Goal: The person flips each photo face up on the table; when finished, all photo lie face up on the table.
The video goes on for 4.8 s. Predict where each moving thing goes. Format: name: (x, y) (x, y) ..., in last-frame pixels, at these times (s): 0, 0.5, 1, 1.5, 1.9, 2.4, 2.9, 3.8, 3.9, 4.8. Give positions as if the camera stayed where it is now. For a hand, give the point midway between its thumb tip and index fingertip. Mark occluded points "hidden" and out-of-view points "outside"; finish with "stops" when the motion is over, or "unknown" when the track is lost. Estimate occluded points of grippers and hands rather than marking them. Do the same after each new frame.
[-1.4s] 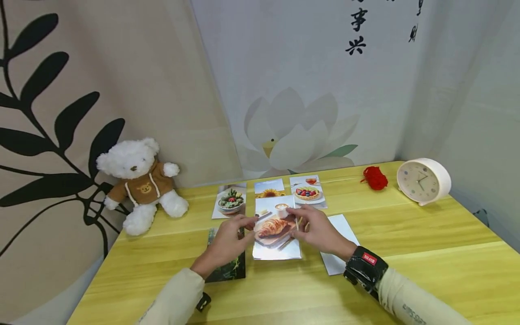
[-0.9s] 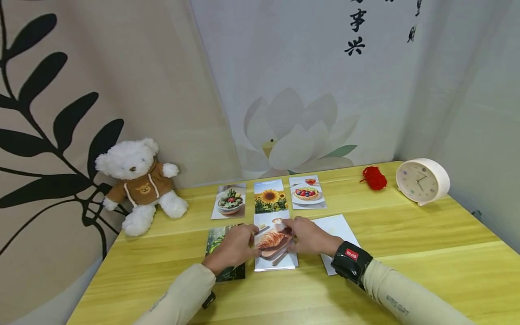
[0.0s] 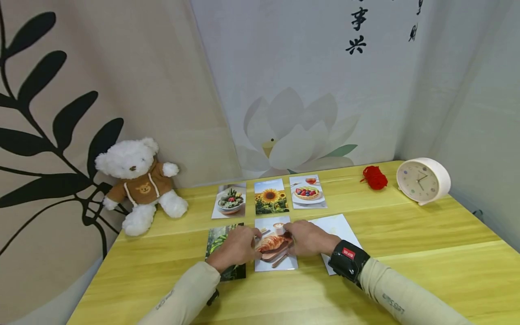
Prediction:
yellow ginkgo leaf photo: (338, 237) (338, 237) (338, 237) (335, 239) (334, 239) (336, 236) (323, 206) (324, 219) (326, 223) (326, 238)
left hand: (257, 247) (281, 231) (316, 238) (312, 230) (314, 231) (313, 222) (299, 200) (295, 222) (297, 226) (299, 237)
right hand: (281, 243) (300, 228) (345, 234) (330, 238) (324, 239) (330, 230) (351, 203) (336, 213) (337, 216) (330, 233)

